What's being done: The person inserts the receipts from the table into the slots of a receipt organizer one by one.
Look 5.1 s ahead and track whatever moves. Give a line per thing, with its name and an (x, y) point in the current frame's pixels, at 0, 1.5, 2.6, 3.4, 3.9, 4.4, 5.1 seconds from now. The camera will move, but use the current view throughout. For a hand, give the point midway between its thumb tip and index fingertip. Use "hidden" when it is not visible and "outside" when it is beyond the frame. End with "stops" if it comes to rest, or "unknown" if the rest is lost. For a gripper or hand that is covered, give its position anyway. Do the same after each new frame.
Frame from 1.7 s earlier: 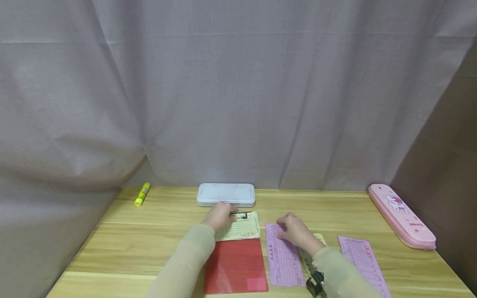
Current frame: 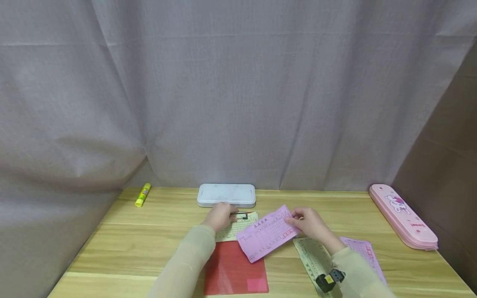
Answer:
pink paper receipt: (268, 234) (240, 235) (236, 232) (237, 228) stops
right hand: (294, 220) (266, 231) (263, 229) (259, 228) (259, 228) (260, 229) (285, 226)

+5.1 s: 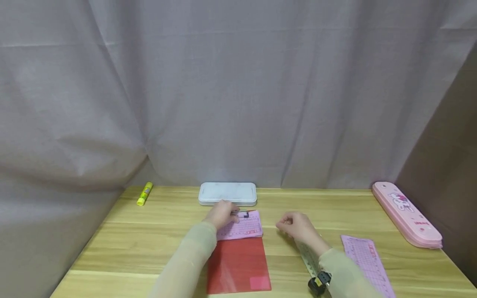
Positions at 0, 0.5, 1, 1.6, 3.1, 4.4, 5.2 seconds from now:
yellow paper receipt: (311, 262) (311, 262) (311, 262) (321, 265) (303, 264) (258, 231) (237, 235)
right hand: (285, 224) (306, 232) (312, 236) (313, 240) (325, 243) (283, 226) (263, 228)

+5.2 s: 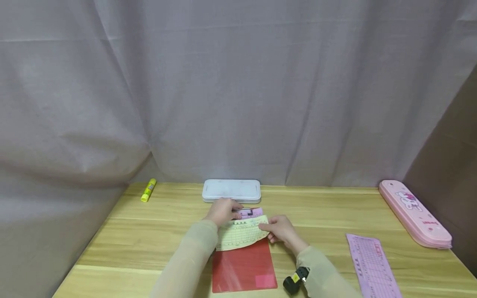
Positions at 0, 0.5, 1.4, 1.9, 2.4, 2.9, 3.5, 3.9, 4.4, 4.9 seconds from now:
yellow paper receipt: (241, 233) (240, 237) (241, 231) (242, 224) stops
right hand: (268, 226) (269, 227) (267, 227) (265, 225) (266, 224) (272, 225) (299, 228) (318, 231) (342, 233) (368, 237)

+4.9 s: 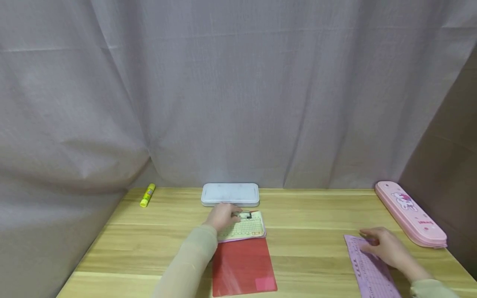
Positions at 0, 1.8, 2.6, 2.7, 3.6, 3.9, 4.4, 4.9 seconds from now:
pink paper receipt: (372, 268) (339, 255) (330, 245) (327, 243) (292, 231) (274, 230) (255, 230) (242, 230)
right hand: (366, 238) (366, 245) (358, 240) (356, 239) (321, 232) (303, 231) (283, 229) (270, 229)

